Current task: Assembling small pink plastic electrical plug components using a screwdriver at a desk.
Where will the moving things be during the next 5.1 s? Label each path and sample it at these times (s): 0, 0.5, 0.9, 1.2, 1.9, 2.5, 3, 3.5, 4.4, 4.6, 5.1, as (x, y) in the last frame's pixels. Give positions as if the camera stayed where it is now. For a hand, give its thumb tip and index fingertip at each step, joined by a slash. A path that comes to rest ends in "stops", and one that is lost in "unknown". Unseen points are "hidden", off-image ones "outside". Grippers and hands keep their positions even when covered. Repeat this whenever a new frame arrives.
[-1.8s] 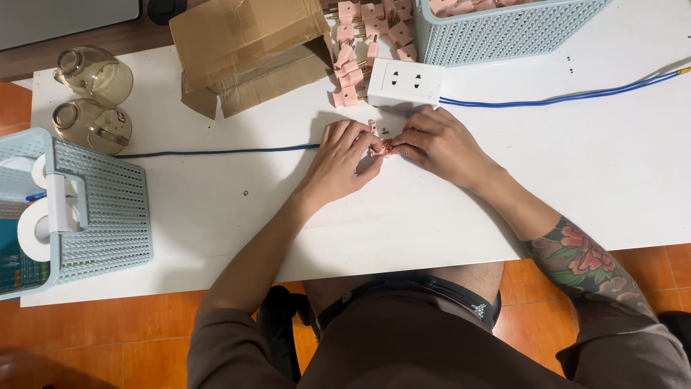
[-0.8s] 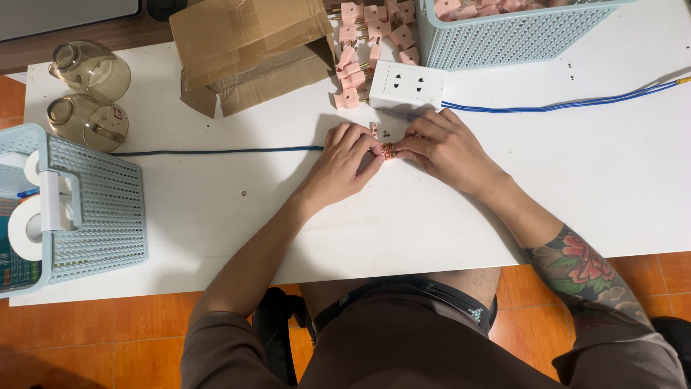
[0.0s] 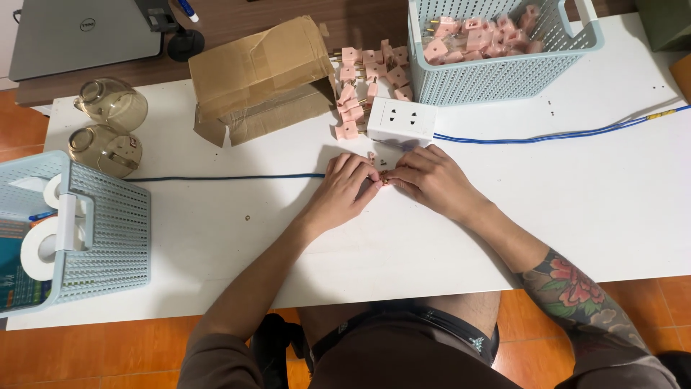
small clear-handled screwdriver: (401, 145) (401, 145) (401, 145) (401, 145) (401, 145) (401, 145) (401, 145) (401, 145) (401, 145) (413, 156) (422, 155)
right hand: (388, 182)/(390, 177) (396, 181)/(392, 178) (395, 180)/(397, 179) (394, 179)/(395, 178) (395, 181)/(395, 179) (395, 182)/(394, 178) (394, 182)/(393, 178) (393, 183)/(393, 178) (395, 182)/(394, 177) (409, 162)/(411, 151) (430, 160)/(435, 150)

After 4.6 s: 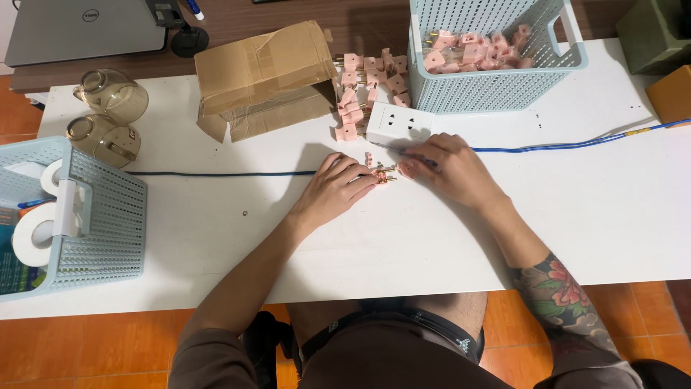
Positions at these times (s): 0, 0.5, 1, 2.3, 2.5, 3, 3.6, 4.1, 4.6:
small clear-handled screwdriver: (411, 156) (418, 156) (422, 129) (399, 158) (396, 160) (403, 154) (399, 157) (397, 162) (392, 164)
right hand: (406, 164)/(408, 153) (424, 163)/(429, 155) (421, 139)/(426, 119) (397, 162)/(394, 134) (391, 166)/(390, 141) (398, 156)/(397, 130) (402, 160)/(398, 132) (398, 166)/(391, 135) (394, 165)/(385, 145)

